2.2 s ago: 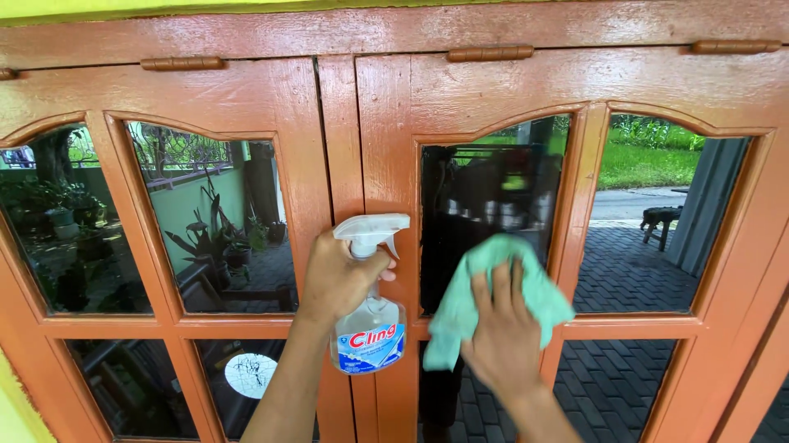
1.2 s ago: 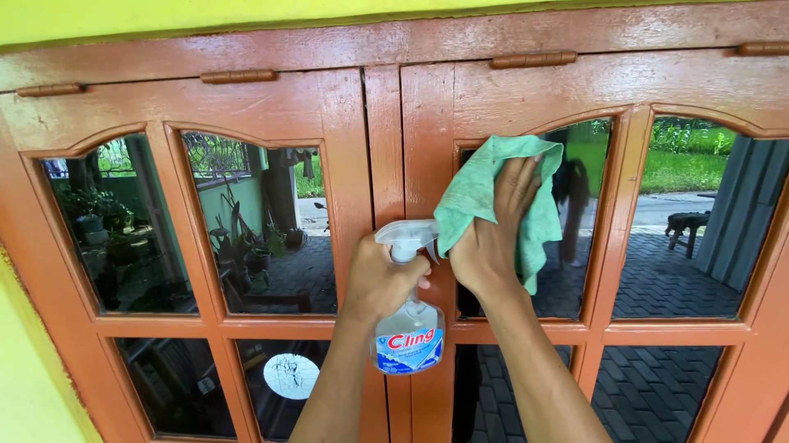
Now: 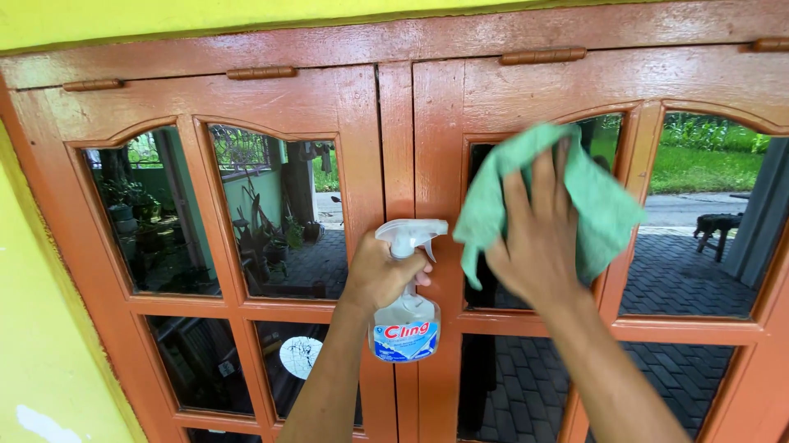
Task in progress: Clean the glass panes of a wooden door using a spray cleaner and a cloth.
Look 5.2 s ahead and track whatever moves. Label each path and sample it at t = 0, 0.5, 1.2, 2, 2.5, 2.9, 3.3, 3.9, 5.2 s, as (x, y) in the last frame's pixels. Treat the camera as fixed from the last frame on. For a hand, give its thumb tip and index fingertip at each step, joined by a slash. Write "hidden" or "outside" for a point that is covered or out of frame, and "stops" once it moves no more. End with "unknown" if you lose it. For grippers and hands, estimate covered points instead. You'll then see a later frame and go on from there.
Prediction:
green cleaning cloth: (549, 199) (507, 236) (541, 236) (529, 291) (558, 194) (506, 222) (500, 325) (526, 204) (557, 139)
left hand: (423, 264)/(434, 273) (426, 264)/(437, 273) (428, 265)/(440, 273) (424, 258)/(434, 267) (422, 255)/(434, 243) (423, 256)/(436, 236) (426, 255)/(435, 253) (422, 264)/(434, 269) (422, 261)/(435, 266)
right hand: (489, 229)/(499, 170) (473, 245)/(471, 208) (501, 242)/(517, 222) (502, 286)/(495, 267) (516, 211)/(531, 187) (460, 232)/(473, 196) (468, 339)/(475, 309) (509, 204)/(506, 172) (515, 154)/(544, 92)

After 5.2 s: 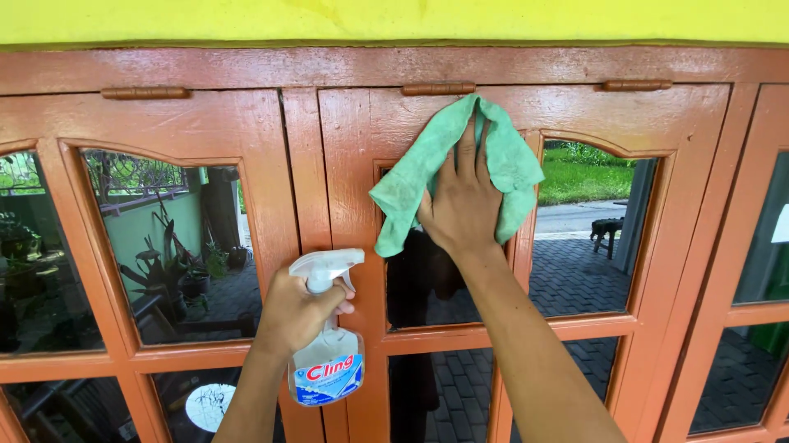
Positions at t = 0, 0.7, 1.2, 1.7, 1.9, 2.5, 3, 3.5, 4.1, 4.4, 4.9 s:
green cleaning cloth: (459, 169) (463, 301) (487, 268) (414, 247) (420, 306) (462, 213) (426, 243) (441, 354) (460, 176) (437, 249) (447, 338)
left hand: (340, 292)/(354, 297) (343, 289)/(356, 287) (341, 287)/(348, 290) (344, 291)/(352, 298) (347, 291)/(356, 298) (350, 291)/(361, 297) (349, 287)/(360, 295) (347, 286)/(356, 282) (346, 281)/(350, 278) (344, 284)/(351, 290) (346, 283)/(357, 278)
right hand: (424, 182)/(444, 126) (447, 314)/(439, 283) (458, 274)/(473, 234) (384, 261)/(373, 224) (392, 327)/(379, 290) (423, 233)/(422, 182) (399, 256)/(390, 214) (422, 379)/(405, 341) (412, 183)/(435, 124) (396, 260)/(400, 223) (409, 359)/(416, 327)

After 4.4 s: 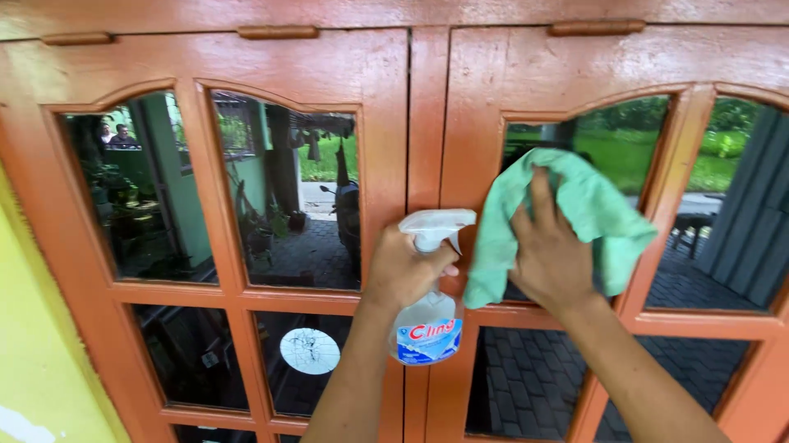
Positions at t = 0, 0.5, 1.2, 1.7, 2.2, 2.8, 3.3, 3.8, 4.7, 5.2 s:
green cleaning cloth: (557, 221) (552, 320) (653, 126) (598, 261) (626, 235) (547, 238) (547, 299) (525, 156) (532, 193) (651, 184)
left hand: (455, 251)/(462, 258) (452, 250)/(463, 245) (440, 260)/(459, 233) (454, 261)/(466, 267) (455, 260)/(464, 268) (455, 261)/(464, 270) (446, 255)/(457, 256) (444, 260)/(453, 265) (442, 266)/(451, 272) (452, 243)/(456, 230)
right hand: (504, 230)/(512, 189) (509, 338)/(513, 304) (575, 136)/(614, 96) (549, 272)/(562, 247) (580, 259)/(594, 210) (503, 259)/(502, 210) (547, 320)/(541, 302) (490, 169)/(500, 117) (504, 198)/(504, 153) (594, 194)/(613, 152)

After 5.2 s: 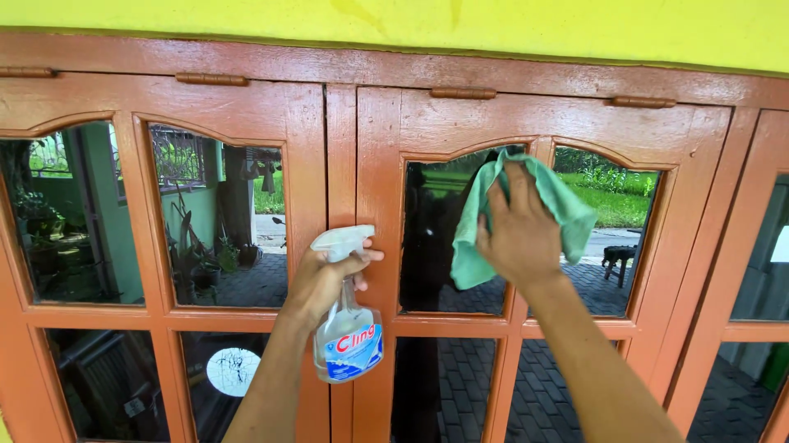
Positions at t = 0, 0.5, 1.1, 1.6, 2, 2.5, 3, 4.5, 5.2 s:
clear Cling spray bottle: (346, 314) (390, 302) (382, 359) (350, 320) (337, 276) (333, 281) (335, 281) (339, 285) (340, 295)
green cleaning cloth: (520, 212) (493, 319) (498, 250) (429, 184) (430, 235) (434, 255) (444, 308) (520, 248) (409, 227)
left hand: (366, 261)/(372, 251) (419, 226)/(410, 205) (410, 321)/(396, 285) (363, 274)/(365, 255) (364, 212)/(354, 251) (365, 217)/(360, 251) (356, 219)/(357, 230) (366, 223)/(362, 256) (362, 229)/(357, 257)
right hand: (483, 221)/(492, 188) (473, 318)/(475, 304) (470, 291)/(476, 243) (399, 183)/(409, 154) (400, 242)/(405, 199) (407, 264)/(409, 224) (436, 328)/(432, 294) (480, 258)/(500, 208) (360, 238)/(376, 187)

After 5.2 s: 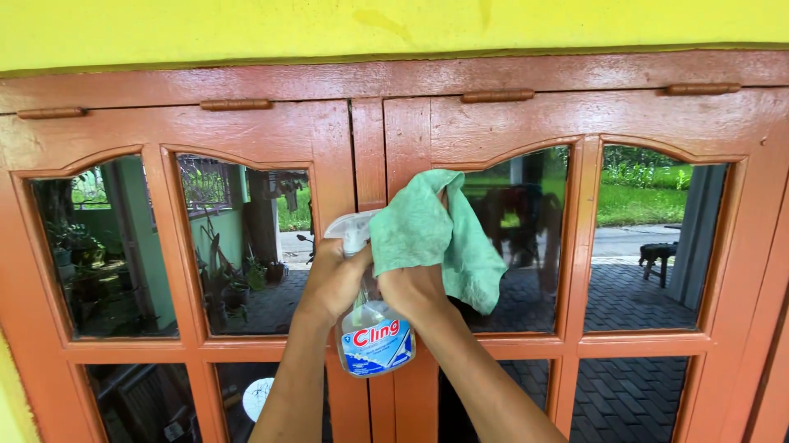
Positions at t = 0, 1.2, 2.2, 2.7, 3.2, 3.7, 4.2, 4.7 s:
green cleaning cloth: (438, 234) (478, 240) (510, 183) (505, 237) (503, 361) (487, 192) (473, 236) (481, 348)
left hand: (389, 238)/(385, 267) (399, 239)/(389, 276) (408, 236)/(395, 279) (413, 242)/(400, 283) (403, 245)/(403, 242) (406, 239)/(395, 277) (404, 240)/(393, 269) (401, 240)/(401, 237)
right hand: (387, 246)/(403, 193) (460, 278)/(456, 189) (474, 199)/(488, 150) (466, 249)/(475, 217) (467, 386)/(477, 352) (436, 201)/(451, 161) (429, 248)/(447, 201) (458, 379)/(466, 356)

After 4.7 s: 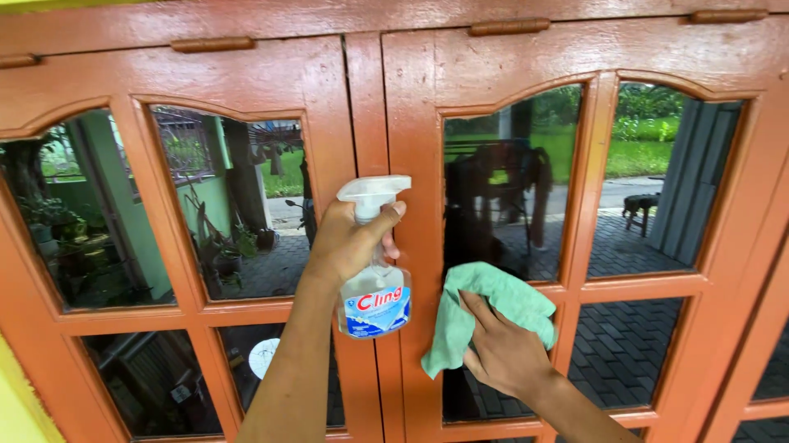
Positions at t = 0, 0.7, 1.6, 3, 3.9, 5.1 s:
green cleaning cloth: (487, 311) (474, 137) (468, 315) (509, 195) (511, 204) (531, 160)
left hand: (402, 208)/(401, 203) (407, 203)/(397, 244) (392, 201)/(390, 215) (394, 209)/(394, 206) (410, 211)/(402, 236) (416, 211)/(408, 239)
right hand: (465, 343)/(472, 320) (451, 154)/(443, 92) (462, 336)/(447, 299) (479, 223)/(500, 187) (476, 220)/(510, 160) (461, 166)/(516, 126)

